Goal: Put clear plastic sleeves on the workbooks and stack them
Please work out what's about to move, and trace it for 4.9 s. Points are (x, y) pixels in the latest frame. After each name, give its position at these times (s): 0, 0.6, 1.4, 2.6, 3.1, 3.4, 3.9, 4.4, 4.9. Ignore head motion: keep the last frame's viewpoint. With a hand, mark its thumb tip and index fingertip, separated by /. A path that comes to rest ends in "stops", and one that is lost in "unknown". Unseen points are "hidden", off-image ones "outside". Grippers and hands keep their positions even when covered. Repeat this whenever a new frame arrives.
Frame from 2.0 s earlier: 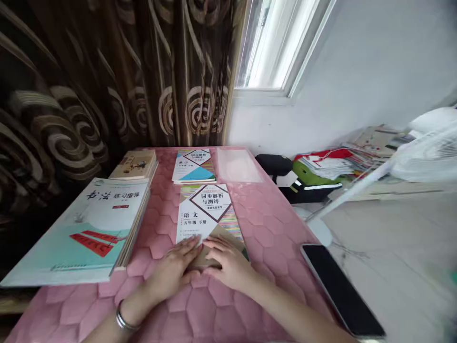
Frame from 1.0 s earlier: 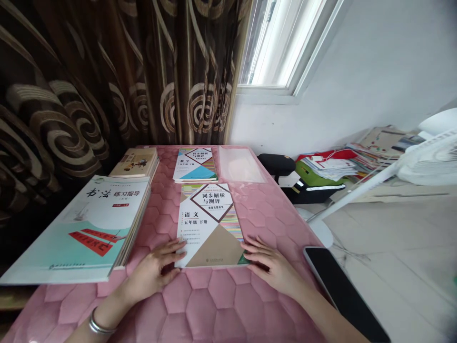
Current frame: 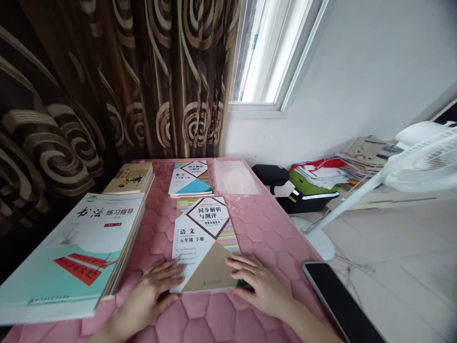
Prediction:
white and tan Chinese (语文) workbook: (205, 238) (205, 239) (203, 248) (208, 221) stops
left hand: (176, 296)/(188, 281) (171, 296)/(181, 280) (151, 275)/(156, 262) (175, 234)/(181, 232) (204, 248)/(208, 245) (198, 248)/(201, 248) (168, 249)/(173, 244) (159, 251)/(168, 236) (155, 254)/(168, 236)
right hand: (236, 290)/(231, 282) (215, 222)/(213, 219) (229, 220)/(236, 217) (240, 218)/(240, 222) (209, 245)/(211, 243) (211, 247)/(214, 246) (243, 244)/(237, 239) (251, 241)/(242, 239) (251, 241)/(242, 239)

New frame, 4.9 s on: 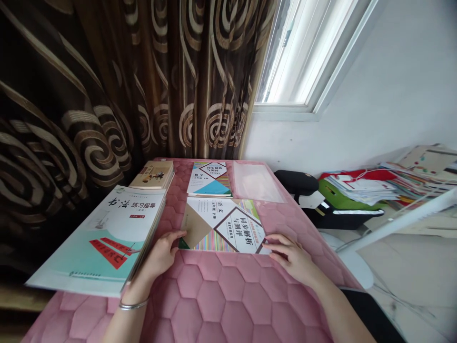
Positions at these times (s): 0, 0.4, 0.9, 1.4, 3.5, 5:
white and tan Chinese (语文) workbook: (223, 224) (222, 223) (223, 223) (223, 223) (220, 245) (216, 217)
left hand: (173, 248)/(186, 232) (216, 255)/(222, 251) (211, 250)/(218, 249) (178, 248)/(188, 239) (193, 239)/(190, 232) (218, 256)/(227, 248)
right hand: (273, 251)/(263, 247) (245, 255)/(243, 248) (233, 251)/(233, 248) (264, 253)/(254, 243) (244, 227)/(246, 236) (242, 227)/(237, 220)

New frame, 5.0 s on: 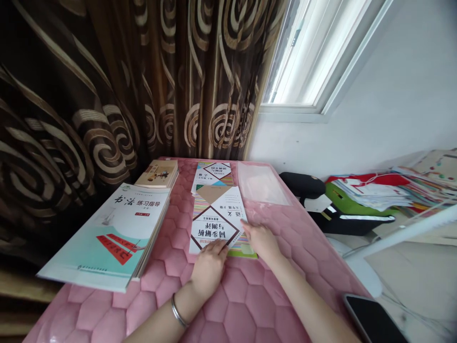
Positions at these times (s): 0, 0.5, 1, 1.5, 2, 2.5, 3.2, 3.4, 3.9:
white and tan Chinese (语文) workbook: (219, 217) (218, 217) (219, 218) (220, 217) (220, 218) (220, 218) (220, 217) (219, 217) (221, 234)
left hand: (221, 256)/(230, 248) (221, 254)/(226, 250) (192, 253)/(198, 241) (190, 252)/(197, 241) (210, 259)/(205, 242) (208, 256)/(206, 244) (192, 252)/(198, 237) (187, 243)/(192, 229) (181, 239)/(186, 228)
right hand: (246, 228)/(241, 220) (224, 258)/(223, 250) (244, 256)/(239, 249) (254, 257)/(246, 247) (227, 262)/(227, 246) (229, 257)/(227, 245) (255, 256)/(244, 246) (250, 243)/(245, 244) (241, 271)/(245, 269)

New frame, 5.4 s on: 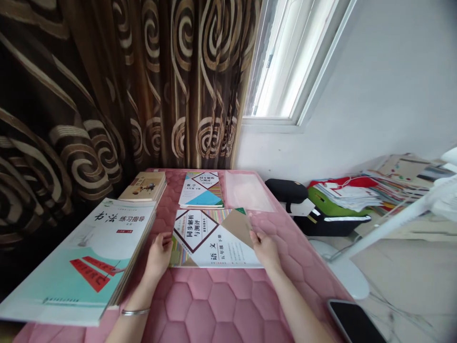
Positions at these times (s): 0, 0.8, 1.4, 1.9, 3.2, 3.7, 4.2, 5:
white and tan Chinese (语文) workbook: (213, 235) (211, 233) (211, 234) (212, 234) (211, 233) (210, 233) (212, 268) (206, 231)
left hand: (171, 241)/(170, 235) (204, 264)/(208, 264) (190, 261)/(194, 260) (170, 259)/(180, 257) (190, 259)/(197, 262) (202, 263)/(212, 256) (189, 298)/(199, 303) (172, 233)/(181, 228)
right hand: (253, 232)/(251, 240) (237, 239)/(235, 240) (227, 262)/(229, 263) (255, 264)/(249, 261) (226, 262)/(227, 261) (248, 263)/(243, 262) (240, 250)/(237, 240) (231, 234)/(228, 233)

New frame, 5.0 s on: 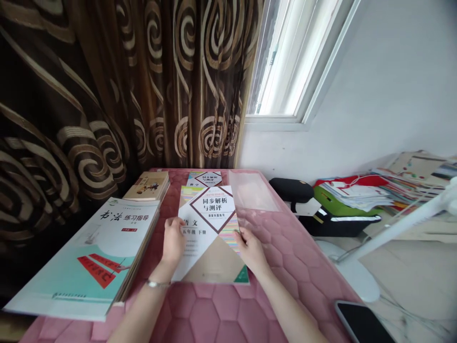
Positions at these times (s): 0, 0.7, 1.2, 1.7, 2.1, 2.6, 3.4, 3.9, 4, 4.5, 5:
left hand: (176, 231)/(184, 227) (229, 279)/(230, 263) (224, 268)/(226, 258) (216, 253)/(215, 268) (215, 254)/(212, 268) (215, 254)/(216, 269) (217, 255)/(218, 264) (218, 258)/(221, 262) (218, 259)/(221, 260) (223, 264)/(234, 260) (220, 259)/(231, 254)

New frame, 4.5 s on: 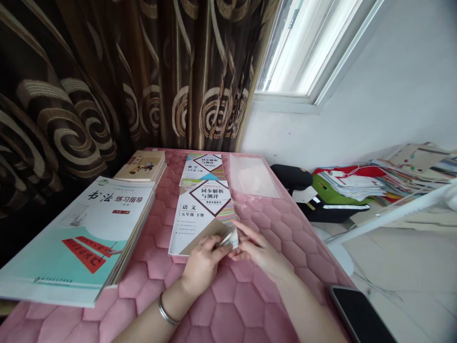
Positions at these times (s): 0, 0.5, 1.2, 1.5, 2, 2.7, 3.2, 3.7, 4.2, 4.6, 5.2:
left hand: (221, 250)/(233, 246) (218, 245)/(230, 240) (218, 244)/(227, 245) (216, 243)/(220, 248) (216, 243)/(220, 248) (217, 243)/(221, 247) (219, 248)/(228, 246) (219, 244)/(223, 241) (220, 244)/(223, 249) (197, 256)/(204, 245) (179, 255)/(185, 246)
right hand: (235, 242)/(230, 219) (232, 240)/(227, 223) (229, 235)/(227, 230) (229, 235)/(227, 228) (232, 240)/(227, 226) (232, 237)/(228, 227) (239, 235)/(231, 223) (231, 234)/(228, 234) (229, 231)/(227, 234) (242, 255)/(241, 255) (233, 256)/(233, 250)

